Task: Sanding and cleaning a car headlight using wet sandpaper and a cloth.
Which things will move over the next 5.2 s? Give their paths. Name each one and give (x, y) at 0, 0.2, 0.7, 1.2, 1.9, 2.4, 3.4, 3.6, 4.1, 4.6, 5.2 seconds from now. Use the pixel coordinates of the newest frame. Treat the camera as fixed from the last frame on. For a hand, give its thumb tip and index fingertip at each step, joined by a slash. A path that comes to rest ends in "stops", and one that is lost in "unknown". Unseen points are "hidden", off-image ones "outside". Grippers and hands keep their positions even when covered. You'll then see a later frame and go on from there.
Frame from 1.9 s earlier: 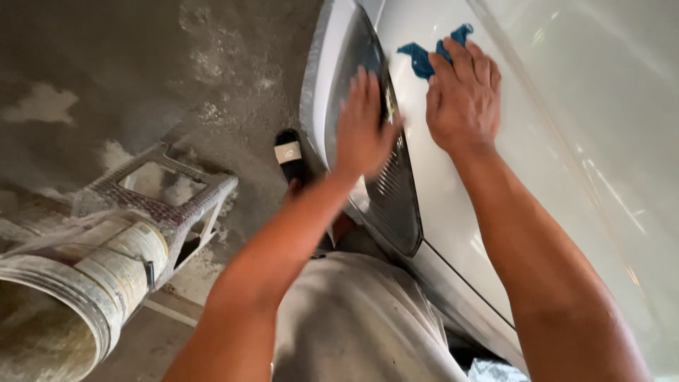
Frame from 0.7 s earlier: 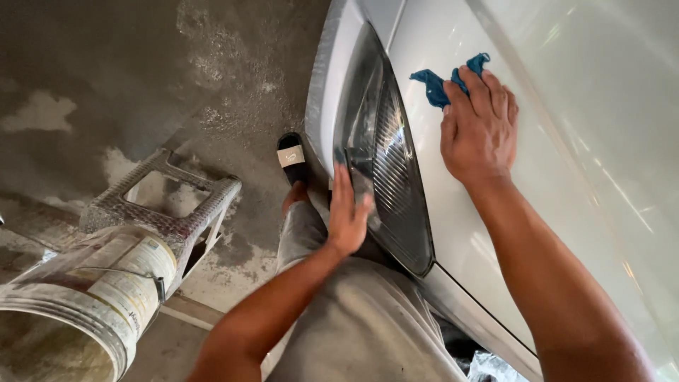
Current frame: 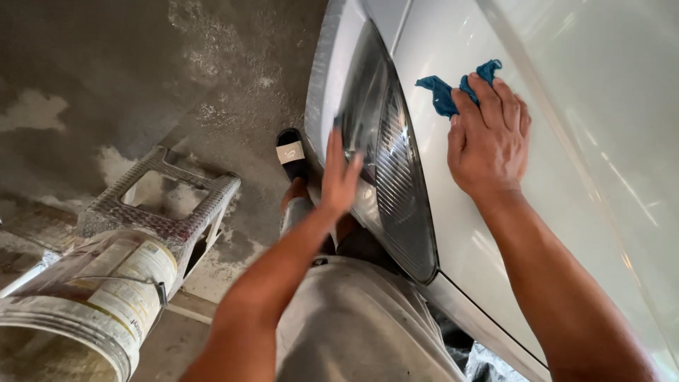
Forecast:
small blue cloth: (454, 92) (456, 92) (455, 91) (456, 89) (453, 91) (421, 164) (379, 259) (363, 266) (312, 367) (329, 367) outside
dark folded sandpaper: (338, 126) (347, 81) (356, 60) (370, 62) (347, 141) (279, 223) (270, 283) (247, 294) (253, 317) (251, 336) (250, 292)
left hand: (360, 154)/(335, 129) (363, 106)/(341, 86) (377, 97)/(351, 71) (401, 119)/(372, 71) (358, 172)/(354, 148) (275, 239)/(276, 217) (263, 290)/(264, 268) (240, 301)/(241, 280) (243, 324)/(251, 304) (241, 344)/(250, 320) (241, 303)/(240, 282)
right hand: (456, 121)/(456, 94) (457, 121)/(458, 98) (458, 120)/(459, 97) (456, 120)/(459, 96) (453, 122)/(456, 95) (348, 167)/(352, 157) (391, 273)/(375, 260) (371, 280)/(367, 264) outside/(310, 364) (347, 373)/(345, 351) outside

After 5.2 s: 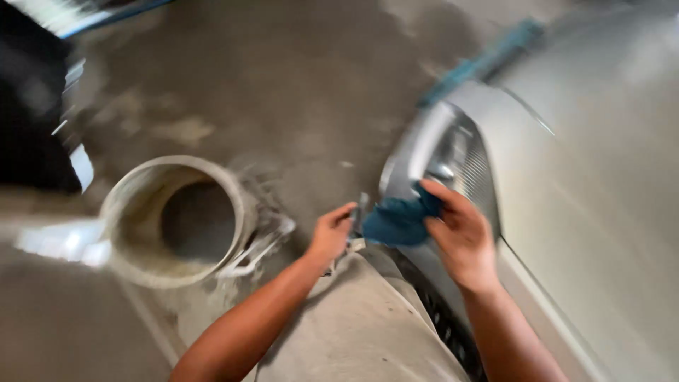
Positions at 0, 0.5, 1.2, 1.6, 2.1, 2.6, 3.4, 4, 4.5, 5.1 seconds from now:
small blue cloth: (400, 220) (298, 225) (166, 246) hidden hidden hidden (63, 233) (127, 209) (98, 209) (119, 220)
dark folded sandpaper: (360, 215) (297, 239) (168, 284) (153, 223) (152, 223) (140, 225) (155, 227) (136, 218) (127, 218) (120, 217)
left hand: (350, 222)/(355, 206) (291, 235)/(285, 222) (169, 282)/(151, 270) (173, 242)/(160, 223) (175, 244)/(160, 225) (160, 243)/(142, 226) (162, 232)/(149, 224) (146, 225)/(132, 203) (136, 222)/(128, 204) (105, 229)/(101, 223)
right hand: (430, 223)/(427, 187) (317, 219)/(284, 202) (266, 237)/(248, 222) (209, 265)/(198, 250) (206, 238)/(195, 222) (236, 245)/(237, 242) (123, 212)/(125, 204) (132, 179)/(141, 193) (98, 197)/(119, 204) (115, 218)/(119, 209)

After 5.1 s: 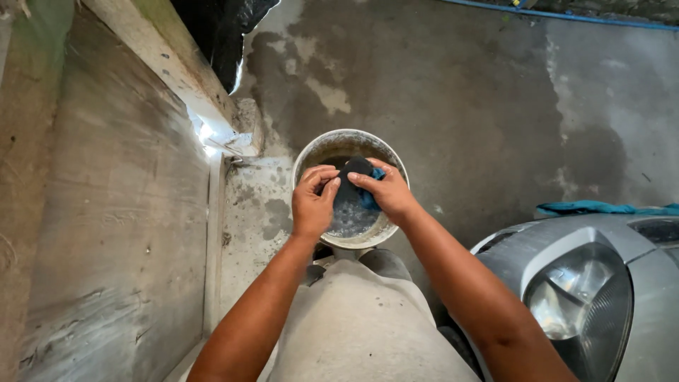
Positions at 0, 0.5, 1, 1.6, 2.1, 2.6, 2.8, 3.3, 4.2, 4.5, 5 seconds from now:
small blue cloth: (372, 189) (371, 190) (375, 194) (377, 193) (374, 188) (374, 196) (368, 191) (358, 205) (367, 201) (368, 208) (383, 208)
dark folded sandpaper: (353, 178) (345, 172) (340, 171) (352, 182) (357, 163) (354, 175) (349, 173) (344, 173) (350, 184) (348, 190) (370, 180)
left hand: (338, 180)/(338, 174) (333, 170)/(332, 165) (319, 165)/(320, 161) (347, 177)/(351, 175) (341, 164)/(336, 161) (341, 169)/(345, 166) (342, 173)/(344, 169) (349, 180)/(337, 163) (344, 188)/(348, 181) (346, 188)/(345, 186) (367, 207)/(364, 187)
right hand: (352, 178)/(350, 170) (350, 191)/(355, 170) (355, 189)/(355, 180) (357, 198)/(353, 182) (359, 170)/(356, 156) (360, 175)/(355, 165) (355, 175)/(356, 166) (354, 173)/(345, 175) (353, 172)/(362, 182) (355, 183)/(358, 186) (369, 182)/(371, 184)

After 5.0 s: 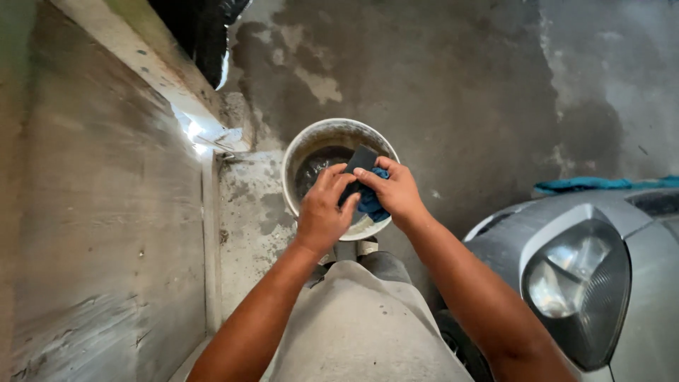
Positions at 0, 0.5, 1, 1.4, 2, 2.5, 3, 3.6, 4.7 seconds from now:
small blue cloth: (373, 197) (464, 243) (624, 321) (625, 314) (627, 305) (661, 299) (669, 299) stops
dark folded sandpaper: (359, 170) (470, 207) (553, 284) (547, 279) (568, 292) (599, 284) (607, 285) (616, 286) (611, 284)
left hand: (357, 198)/(353, 177) (455, 230)/(468, 218) (549, 297)/(552, 282) (547, 295)/(545, 279) (565, 303)/(572, 290) (588, 305)/(600, 286) (600, 285)/(615, 274) (595, 303)/(613, 292) (597, 302)/(609, 289)
right hand: (359, 172)/(361, 173) (468, 208)/(458, 211) (608, 318)/(625, 310) (525, 329)/(523, 319) (612, 324)/(599, 306) (655, 303)/(660, 291) stops

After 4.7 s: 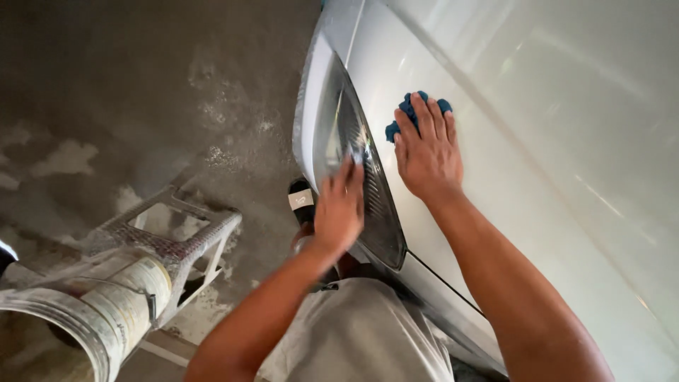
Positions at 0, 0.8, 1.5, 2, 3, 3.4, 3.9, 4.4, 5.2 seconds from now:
dark folded sandpaper: (355, 157) (339, 80) (346, 171) (340, 169) (350, 181) (345, 138) (352, 140) (357, 145) (335, 162)
left hand: (356, 192)/(357, 164) (349, 116)/(347, 91) (350, 213)/(349, 177) (350, 207)/(344, 177) (356, 218)/(354, 186) (352, 171)/(349, 143) (355, 177)/(359, 151) (360, 188)/(365, 161) (361, 251)/(372, 227)

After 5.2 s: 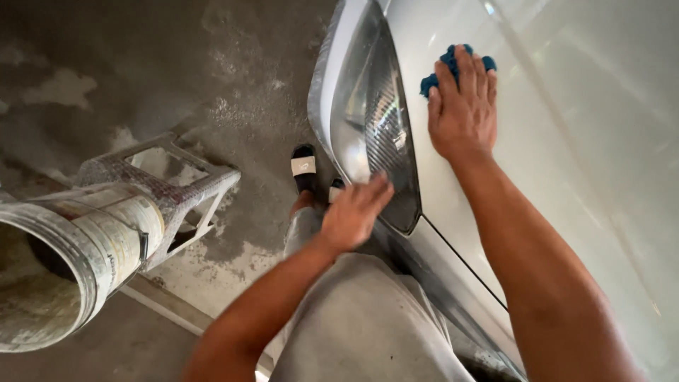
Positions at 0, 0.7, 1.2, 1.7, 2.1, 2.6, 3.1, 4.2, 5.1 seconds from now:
dark folded sandpaper: (356, 117) (336, 131) (337, 141) (342, 159) (335, 149) (342, 168) (344, 145) (377, 103) (382, 79)
left hand: (372, 211)/(388, 187) (341, 144)/(337, 129) (340, 153)/(336, 134) (351, 176)/(342, 159) (345, 165)/(338, 152) (352, 174)/(342, 163) (355, 172)/(346, 150) (366, 143)/(378, 111) (368, 113)/(386, 76)

